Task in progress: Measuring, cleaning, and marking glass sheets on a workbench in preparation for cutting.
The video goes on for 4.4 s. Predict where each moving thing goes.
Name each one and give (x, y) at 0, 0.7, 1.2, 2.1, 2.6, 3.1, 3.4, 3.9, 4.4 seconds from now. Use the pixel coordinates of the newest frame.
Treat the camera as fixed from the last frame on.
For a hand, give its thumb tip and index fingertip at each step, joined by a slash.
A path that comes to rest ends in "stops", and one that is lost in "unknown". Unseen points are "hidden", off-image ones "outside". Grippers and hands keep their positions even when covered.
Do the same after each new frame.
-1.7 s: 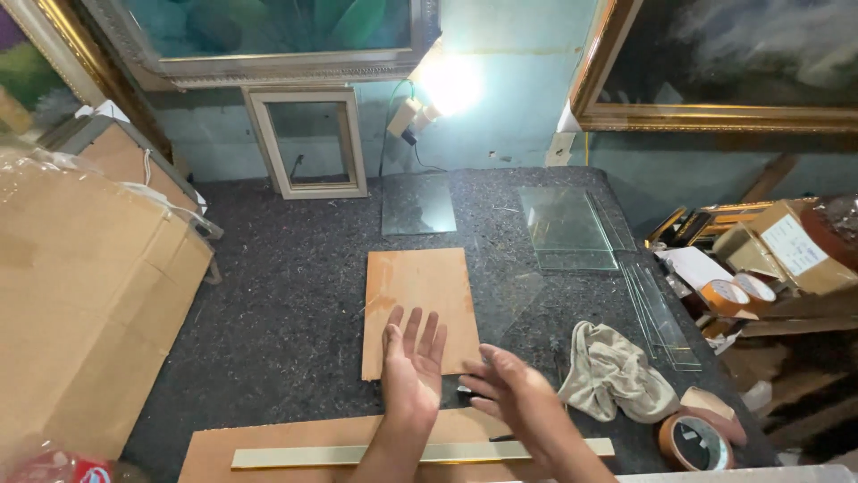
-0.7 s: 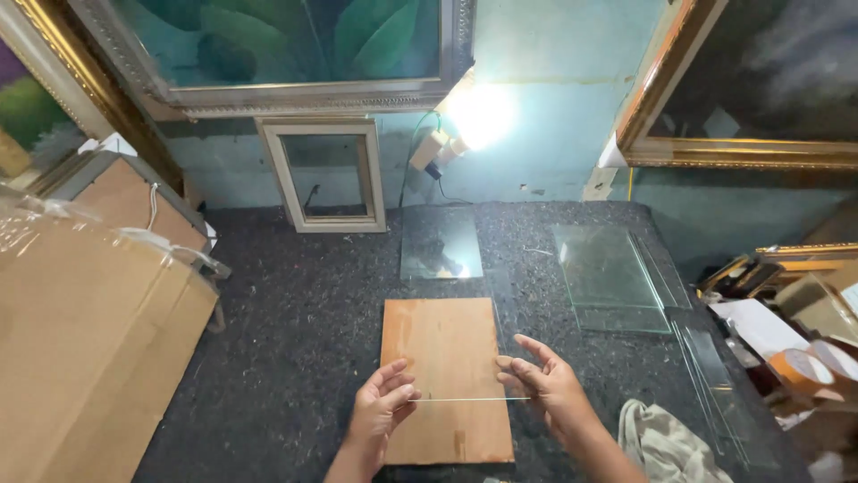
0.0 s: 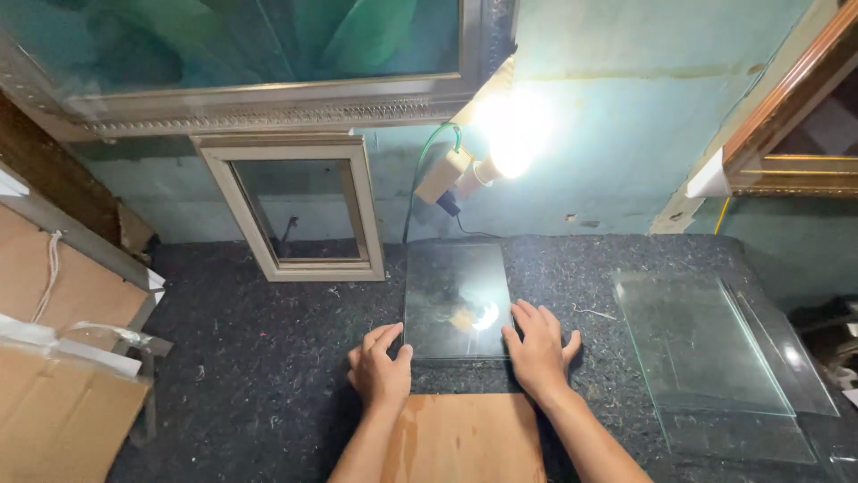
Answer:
left hand: (405, 349)/(403, 328) (409, 351)/(407, 333) (384, 383)/(381, 371) outside outside/(357, 463) (417, 373)/(400, 323) (414, 366)/(399, 326) (415, 359)/(400, 329) (410, 366)/(390, 323)
right hand: (508, 328)/(510, 310) (514, 330)/(510, 314) (591, 377)/(582, 349) outside outside/(575, 465) (505, 367)/(522, 314) (504, 366)/(516, 322) (510, 357)/(516, 330) (511, 363)/(518, 329)

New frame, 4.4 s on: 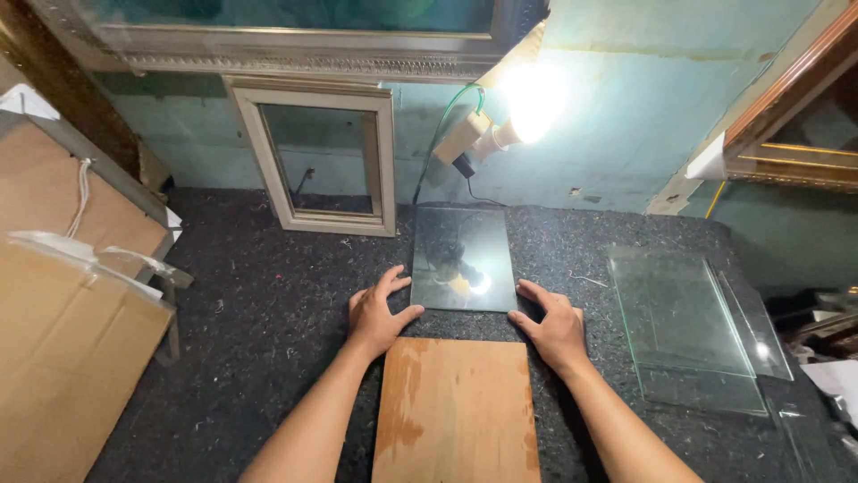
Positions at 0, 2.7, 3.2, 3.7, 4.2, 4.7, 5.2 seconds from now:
clear glass sheet: (677, 311) (685, 311) (689, 305) (704, 386) outside outside (449, 454)
right hand: (512, 315)/(521, 285) (753, 380)/(788, 365) (759, 370)/(764, 359) outside/(816, 429) outside outside outside

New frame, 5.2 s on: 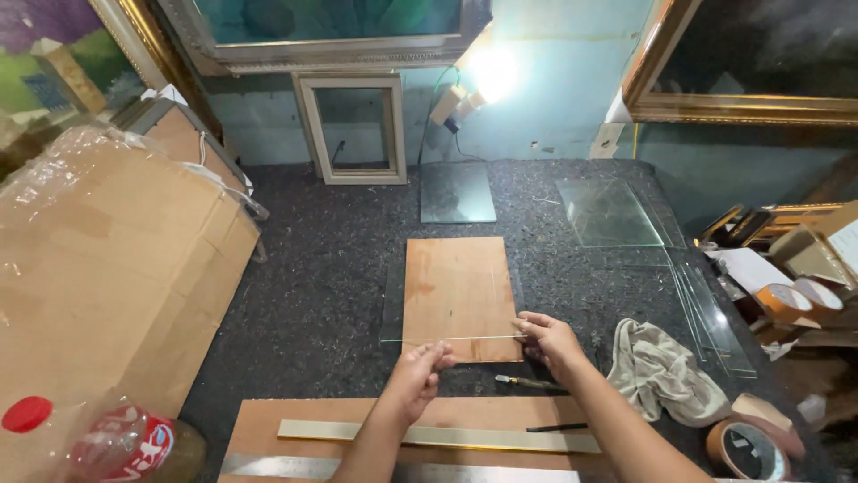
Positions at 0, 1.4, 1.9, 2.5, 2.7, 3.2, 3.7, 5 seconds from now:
long steel ruler: (543, 479) outside (604, 408) (629, 324) (621, 320) (617, 327) (631, 329) (626, 327)
thin black pen: (558, 428) (558, 428) (558, 428) (558, 428) (558, 428) (558, 428) (558, 428) (563, 392)
left hand: (443, 345)/(449, 350) (464, 468)/(458, 473) (455, 412)/(440, 422) (411, 330)/(372, 328) (412, 328)/(376, 332) (407, 326)/(377, 332) stops
right hand: (517, 323)/(517, 316) (482, 471)/(492, 476) (557, 397)/(575, 417) (580, 317)/(603, 327) (583, 312)/(603, 322) (576, 320)/(587, 327) (584, 406)/(580, 397) (571, 399)/(581, 391)

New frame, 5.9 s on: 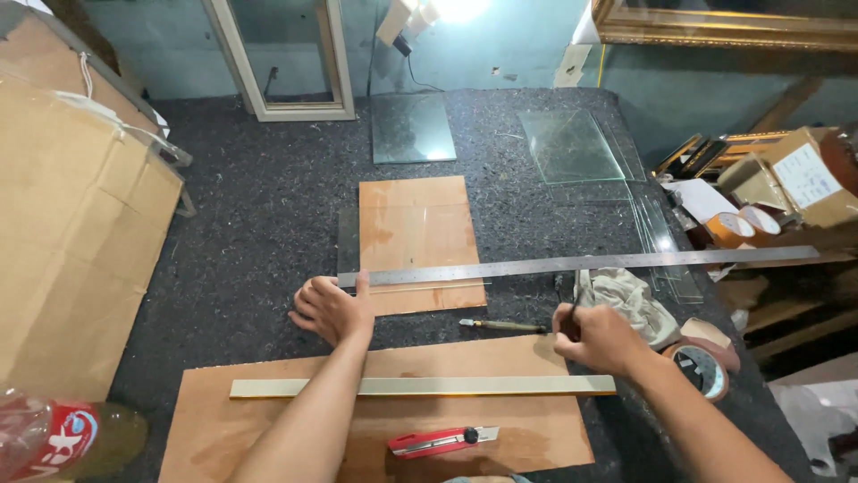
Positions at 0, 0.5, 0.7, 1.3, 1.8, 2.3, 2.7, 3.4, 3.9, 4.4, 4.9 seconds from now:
long steel ruler: (583, 263) (591, 260) (582, 258) (576, 258) (577, 258) (578, 259) (575, 258) (578, 258) (577, 258) (583, 252) (572, 205)
thin black pen: (575, 306) (527, 249) (499, 239) (494, 245) (494, 246) (494, 247) (493, 246) (493, 249) (532, 272) (568, 264) (562, 220)
left hand: (363, 277)/(331, 284) (363, 273)/(332, 280) (363, 271)/(333, 280) (363, 272)/(333, 279) (361, 274)/(335, 279) (362, 275)/(334, 279) (362, 274)/(335, 279) (362, 274)/(335, 280) (362, 275)/(333, 280) (362, 276)/(330, 279) (363, 226)/(327, 231)
right hand: (554, 342)/(561, 336) (503, 258)/(492, 255) (483, 247)/(474, 244) (478, 253)/(473, 252) (479, 252)/(473, 252) (478, 253)/(473, 253) (478, 253)/(472, 253) (477, 252)/(471, 253) (516, 263)/(505, 257) (560, 267)/(546, 250) (553, 229)/(538, 204)

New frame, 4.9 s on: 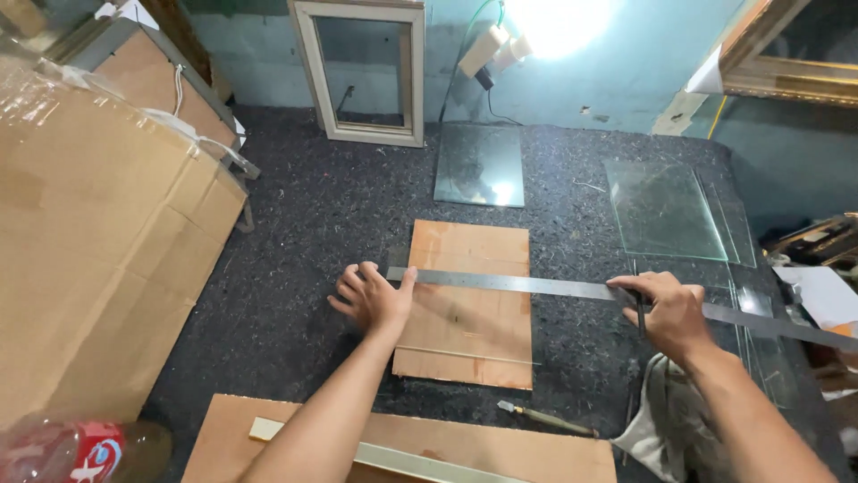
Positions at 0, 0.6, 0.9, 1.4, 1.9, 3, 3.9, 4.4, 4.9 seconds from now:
clear glass sheet: (464, 306) (464, 306) (464, 306) (464, 306) (464, 306) (464, 306) (433, 299) (414, 289) (414, 289)
long steel ruler: (657, 298) (652, 277) (652, 295) (650, 291) (649, 293) (650, 293) (654, 290) (646, 316) outside
thin black pen: (639, 306) (628, 276) (617, 300) (567, 254) (549, 256) (545, 260) (597, 282) (581, 320) outside
left hand: (410, 273)/(372, 273) (408, 261)/(383, 262) (408, 265)/(381, 263) (411, 262)/(383, 261) (415, 262)/(384, 260) (417, 262)/(384, 261) (369, 286)/(358, 283) (303, 297)/(285, 286) outside
right hand: (626, 316)/(612, 284) (616, 287)/(602, 266) (608, 302)/(592, 276) (548, 245)/(534, 251) (530, 252)/(528, 262) (527, 254)/(526, 263) (578, 283)/(573, 269) (549, 325)/(548, 307) outside

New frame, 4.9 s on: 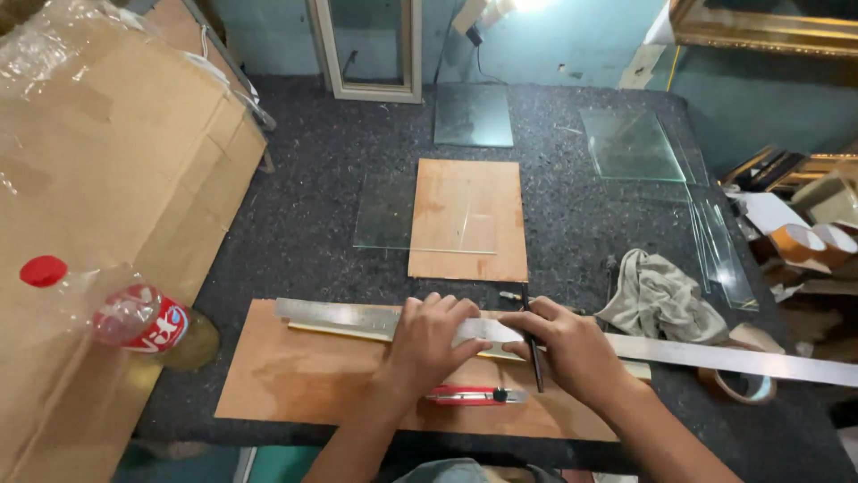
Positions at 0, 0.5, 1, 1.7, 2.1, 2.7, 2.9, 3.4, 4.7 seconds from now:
long steel ruler: (590, 342) (569, 377) (567, 382) (567, 382) (567, 382) (567, 382) (567, 382) hidden hidden
thin black pen: (532, 346) (536, 381) (544, 364) (528, 340) hidden hidden hidden hidden hidden
cream and gold frame molding strip: (469, 347) (469, 347) (458, 342) (446, 321) (418, 257) (463, 223) (459, 224) (457, 225) (478, 220)
left hand: (488, 342)/(475, 323) (418, 385)/(406, 366) (412, 352)/(424, 336) (401, 335)/(417, 316) (400, 268)/(421, 234) (406, 262)/(420, 238) (424, 240)/(430, 223) (457, 217)/(454, 182) (442, 230)/(442, 199)
right hand: (507, 343)/(495, 316) (511, 389)/(508, 365) (547, 384)/(526, 342) (550, 353)/(558, 349) (522, 336)/(524, 321) (446, 279)/(472, 261) (455, 262)/(478, 249) (474, 230)/(485, 207) (459, 248)/(474, 217)

